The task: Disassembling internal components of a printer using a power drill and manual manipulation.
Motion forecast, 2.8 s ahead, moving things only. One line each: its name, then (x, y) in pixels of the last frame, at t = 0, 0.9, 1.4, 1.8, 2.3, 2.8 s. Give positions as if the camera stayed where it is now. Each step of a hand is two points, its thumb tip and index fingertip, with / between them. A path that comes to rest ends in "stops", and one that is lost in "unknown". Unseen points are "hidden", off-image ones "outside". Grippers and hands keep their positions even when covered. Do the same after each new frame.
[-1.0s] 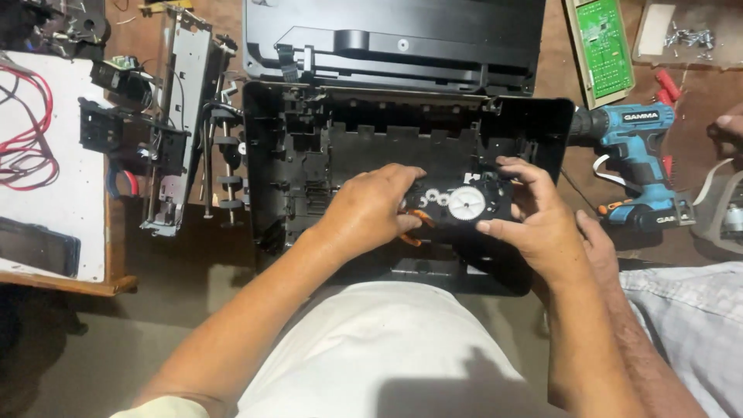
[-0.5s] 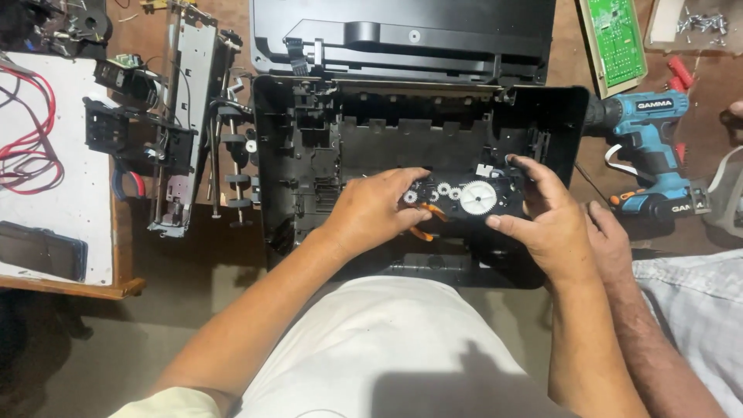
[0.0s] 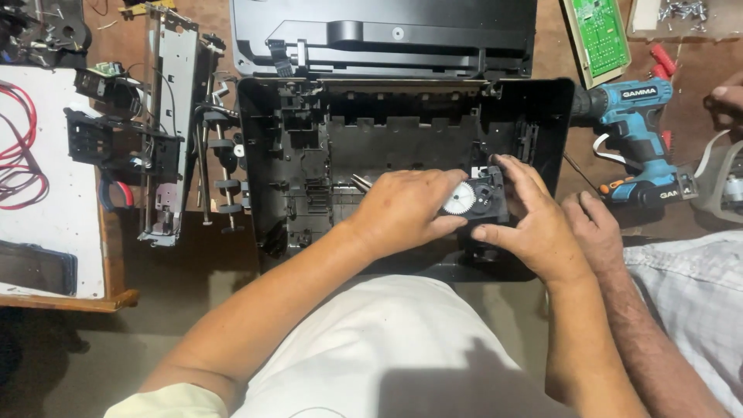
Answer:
left hand: (458, 224)/(458, 179) (464, 177)/(447, 180) (451, 175)/(445, 190) (448, 180)/(443, 188) (463, 234)/(451, 169) (473, 231)/(463, 171)
right hand: (472, 230)/(500, 159) (466, 201)/(490, 168) (465, 207)/(480, 178) (462, 210)/(479, 181) (480, 213)/(490, 188) (491, 213)/(501, 201)

